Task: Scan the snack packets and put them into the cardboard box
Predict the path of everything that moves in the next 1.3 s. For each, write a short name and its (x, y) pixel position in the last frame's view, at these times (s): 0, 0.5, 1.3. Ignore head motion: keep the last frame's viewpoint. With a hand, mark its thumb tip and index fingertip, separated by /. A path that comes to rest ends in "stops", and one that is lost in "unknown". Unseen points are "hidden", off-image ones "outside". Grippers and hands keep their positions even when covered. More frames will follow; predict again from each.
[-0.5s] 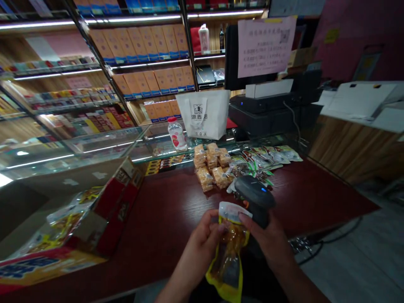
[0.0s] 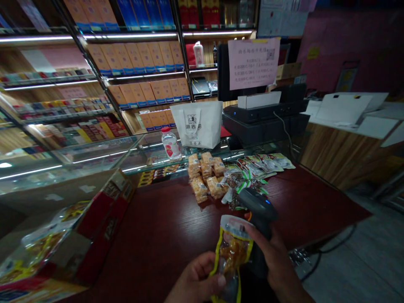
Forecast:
yellow-edged snack packet: (232, 255) (227, 259) (219, 243)
left hand: (226, 282)/(229, 267) (223, 273)/(224, 266) (217, 251)/(217, 256)

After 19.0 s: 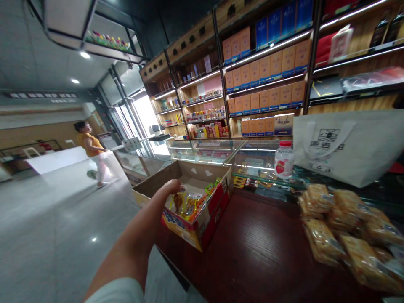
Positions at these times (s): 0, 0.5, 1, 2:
yellow-edged snack packet: (177, 200) (232, 195) outside outside
left hand: (189, 179)/(187, 175) (221, 171)/(220, 173) outside outside

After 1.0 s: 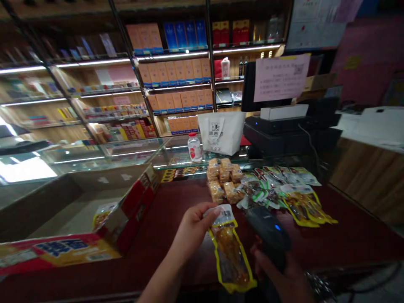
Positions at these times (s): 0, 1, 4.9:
yellow-edged snack packet: (230, 249) (264, 231) hidden
yellow-edged snack packet: (104, 217) hidden (86, 234)
left hand: (223, 210)/(225, 216) (263, 239)/(261, 241) (106, 222)/(99, 219)

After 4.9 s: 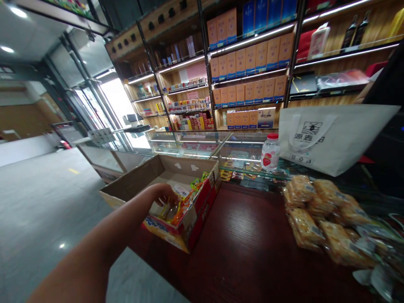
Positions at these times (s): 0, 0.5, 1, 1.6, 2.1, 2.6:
yellow-edged snack packet: (169, 210) (177, 168) (337, 262) outside outside outside
left hand: (181, 203)/(176, 197) (185, 157)/(180, 161) (349, 273)/(322, 249) outside outside outside

